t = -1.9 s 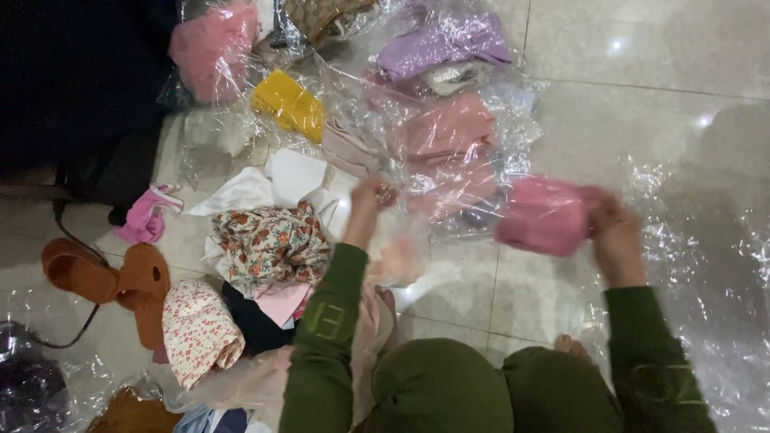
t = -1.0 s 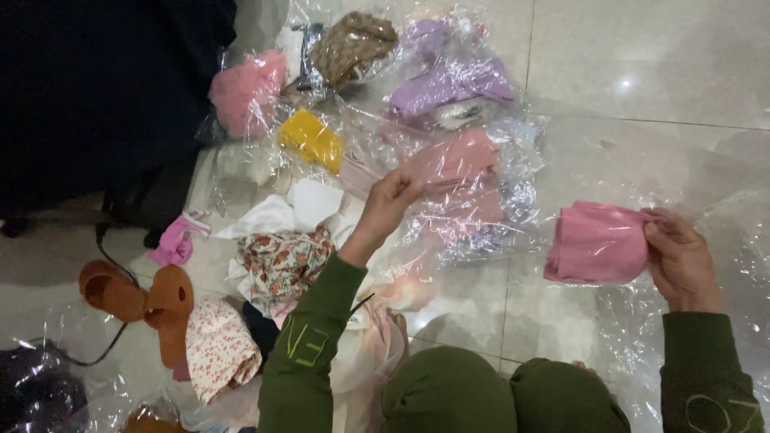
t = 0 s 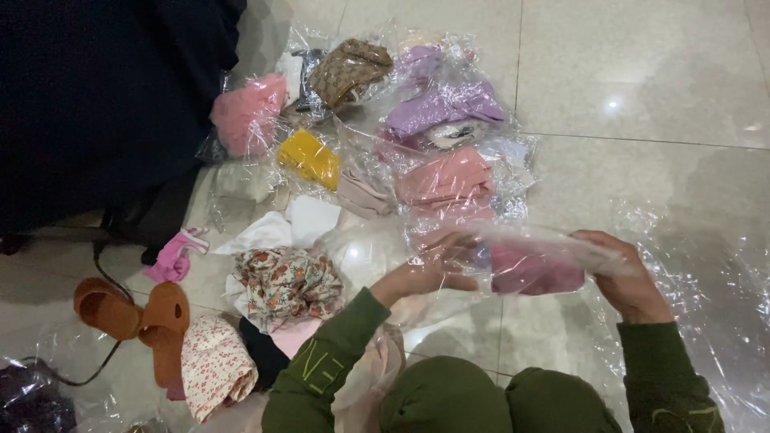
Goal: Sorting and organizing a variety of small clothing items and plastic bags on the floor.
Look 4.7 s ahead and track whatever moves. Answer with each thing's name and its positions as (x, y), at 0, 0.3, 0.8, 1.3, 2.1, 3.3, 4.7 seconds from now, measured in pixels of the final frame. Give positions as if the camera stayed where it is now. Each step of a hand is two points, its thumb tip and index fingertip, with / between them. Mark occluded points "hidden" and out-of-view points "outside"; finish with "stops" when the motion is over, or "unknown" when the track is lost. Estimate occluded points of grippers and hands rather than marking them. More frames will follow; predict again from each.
pink folded cloth: (537, 266) (487, 280) (429, 259) (306, 271) (340, 252) (341, 270) (341, 270)
pale blush folded cloth: (365, 194) (365, 194) (365, 194) (365, 194) (365, 194) (484, 257) (495, 277)
clear plastic bag: (511, 255) (452, 273) (424, 286) hidden hidden hidden hidden
clear plastic bag: (363, 180) (363, 180) (363, 180) (363, 180) (363, 180) (472, 249) (482, 270)
left hand: (474, 287)/(480, 237) (469, 277)/(473, 266) (447, 254)/(446, 240) (307, 267)/(293, 244) (354, 281)/(342, 258) (444, 245)/(455, 251) (480, 264)/(483, 260)
right hand: (576, 247)/(567, 238) (526, 264)/(516, 248) (501, 294)/(495, 254) unknown

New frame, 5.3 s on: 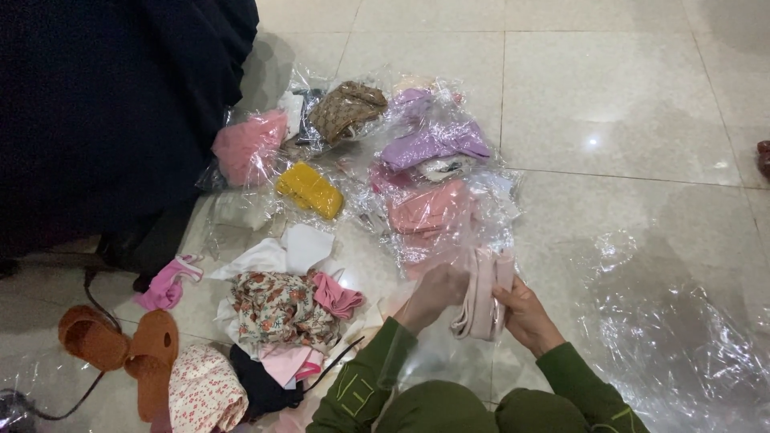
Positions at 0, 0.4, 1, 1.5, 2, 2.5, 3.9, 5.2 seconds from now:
pale blush folded cloth: (484, 295) (493, 286) (513, 250) (495, 252) (491, 274) (489, 276) (550, 255) (505, 298)
clear plastic bag: (463, 295) (468, 294) (484, 243) (471, 247) (463, 270) (459, 272) (483, 249) (466, 310)
left hand: (474, 289)/(463, 284) (454, 250)/(464, 251) (419, 215)/(434, 210) (459, 181)/(468, 159) (426, 221)/(424, 227) (410, 187)/(465, 206) (370, 217)/(353, 224) (384, 272)/(383, 271)
right hand: (497, 287)/(493, 267) (511, 280)/(508, 260) (525, 250)/(534, 227) (505, 256)/(515, 235) (508, 274)/(505, 257) (511, 266)/(504, 251) (569, 283)/(568, 281) (519, 308)/(526, 292)

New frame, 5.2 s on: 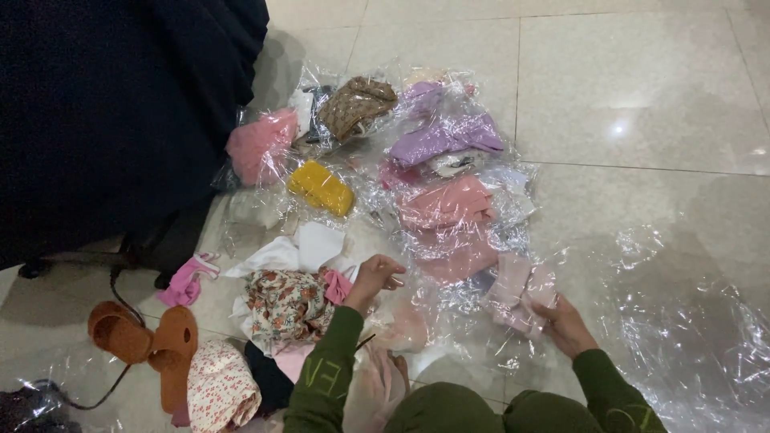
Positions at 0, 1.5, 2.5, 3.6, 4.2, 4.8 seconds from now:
pale blush folded cloth: (522, 295) (444, 278) (262, 302) (274, 314) stops
yellow folded cloth: (321, 189) (321, 189) (321, 189) (311, 180) (304, 191) (469, 274)
clear plastic bag: (481, 307) (459, 284) (697, 412) hidden hidden hidden
clear plastic bag: (322, 191) (322, 191) (322, 191) (313, 179) (306, 188) (459, 262)
left hand: (396, 269)/(395, 267) (467, 310)/(466, 305) (264, 309)/(228, 309) (341, 221)/(304, 206) (332, 262)/(331, 254) (394, 251)/(410, 246)
right hand: (537, 306)/(544, 289) (530, 252)/(517, 247) (743, 417)/(766, 406) (529, 328)/(526, 312) (473, 300)/(465, 290) (507, 285)/(505, 263)

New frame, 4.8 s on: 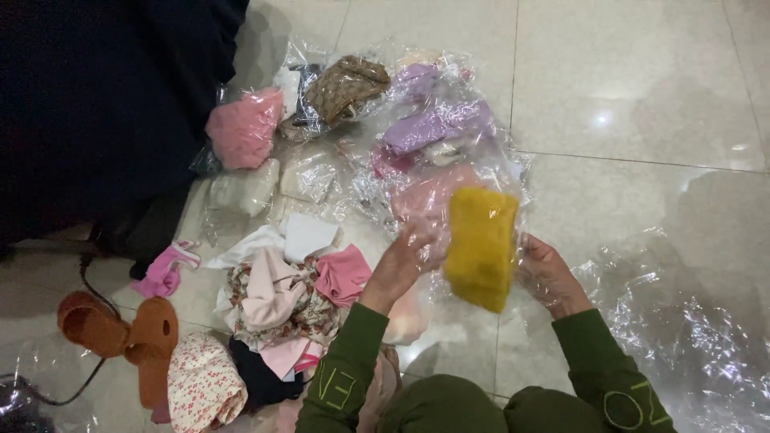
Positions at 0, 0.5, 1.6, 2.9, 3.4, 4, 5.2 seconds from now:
yellow folded cloth: (481, 247) (460, 282) (480, 270) (515, 267) (485, 269) (501, 281) (543, 260)
clear plastic bag: (472, 235) (478, 266) (493, 276) (527, 276) (527, 285) (480, 265) (483, 255)
left hand: (401, 225)/(416, 221) (406, 294)/(402, 276) (513, 339)/(531, 305) (491, 295)/(492, 256) (553, 249)/(597, 258) (413, 192)/(412, 200) (391, 251)/(399, 265)
right hand: (513, 262)/(511, 241) (582, 234)/(592, 207) (504, 258)/(507, 270) (556, 287)/(567, 251) (534, 268)/(523, 253) (609, 262)/(603, 262) (574, 273)/(581, 272)

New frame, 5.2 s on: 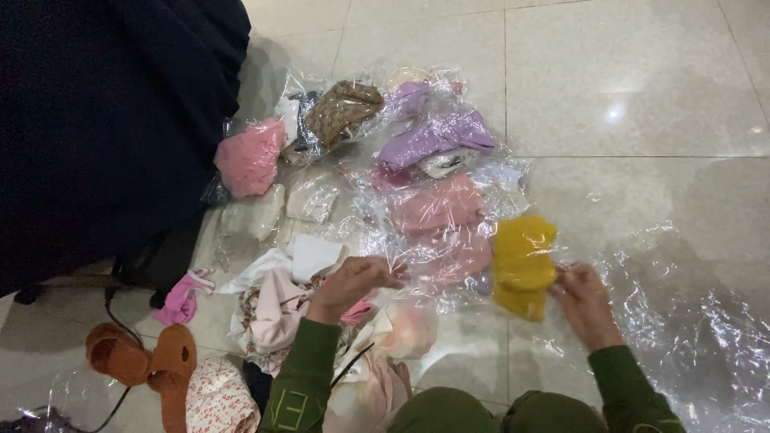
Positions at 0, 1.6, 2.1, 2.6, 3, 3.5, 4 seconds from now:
yellow folded cloth: (523, 266) (268, 324) (314, 315) (352, 325) stops
clear plastic bag: (469, 265) hidden (654, 331) (654, 331) hidden hidden hidden
purple cloth in clear bag: (420, 144) (420, 144) (420, 144) (420, 144) (420, 144) (420, 144) (406, 157)
magenta cloth in clear bag: (389, 177) (389, 177) (389, 177) (389, 177) (389, 177) (395, 207) (372, 257)
salmon cloth in clear bag: (438, 204) (438, 204) (438, 204) (438, 204) (438, 204) (444, 220) (452, 249)
dusty pink cloth in clear bag: (448, 257) (448, 257) (448, 257) (448, 257) (448, 257) (449, 266) (468, 300)
left hand: (381, 268)/(390, 281) (237, 330)/(231, 322) (317, 321)/(301, 289) (360, 333)/(352, 309) (376, 207)/(343, 193) (384, 236)/(385, 240) (413, 205)/(399, 179)

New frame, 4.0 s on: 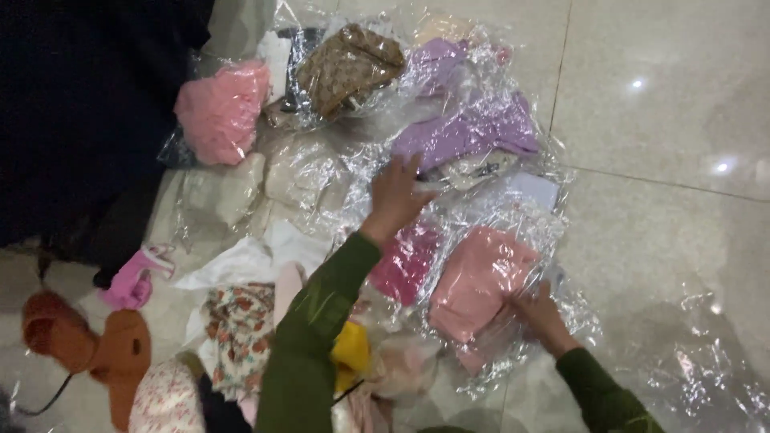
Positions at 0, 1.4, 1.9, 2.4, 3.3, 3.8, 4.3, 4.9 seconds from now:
purple cloth in clear bag: (439, 141) (439, 256) (496, 365) (527, 391) (532, 398) (520, 387) outside outside
salmon cloth in clear bag: (481, 279) (461, 369) stops
dusty pink cloth in clear bag: (487, 339) (467, 376) (467, 376) (467, 376) (467, 376) hidden hidden hidden
left hand: (432, 196)/(420, 159) (429, 265)/(433, 238) (519, 400)/(519, 355) (438, 306)/(442, 304) (421, 313)/(415, 306) (372, 304)/(442, 312) (386, 318)/(428, 307) (436, 358)/(471, 361)
right hand: (503, 289)/(532, 281) (516, 349)/(522, 327) (542, 337)/(538, 328) (590, 346)/(582, 322) (588, 347)/(583, 325) (586, 357)/(576, 337) (588, 362)/(578, 332) (661, 413)/(600, 353)

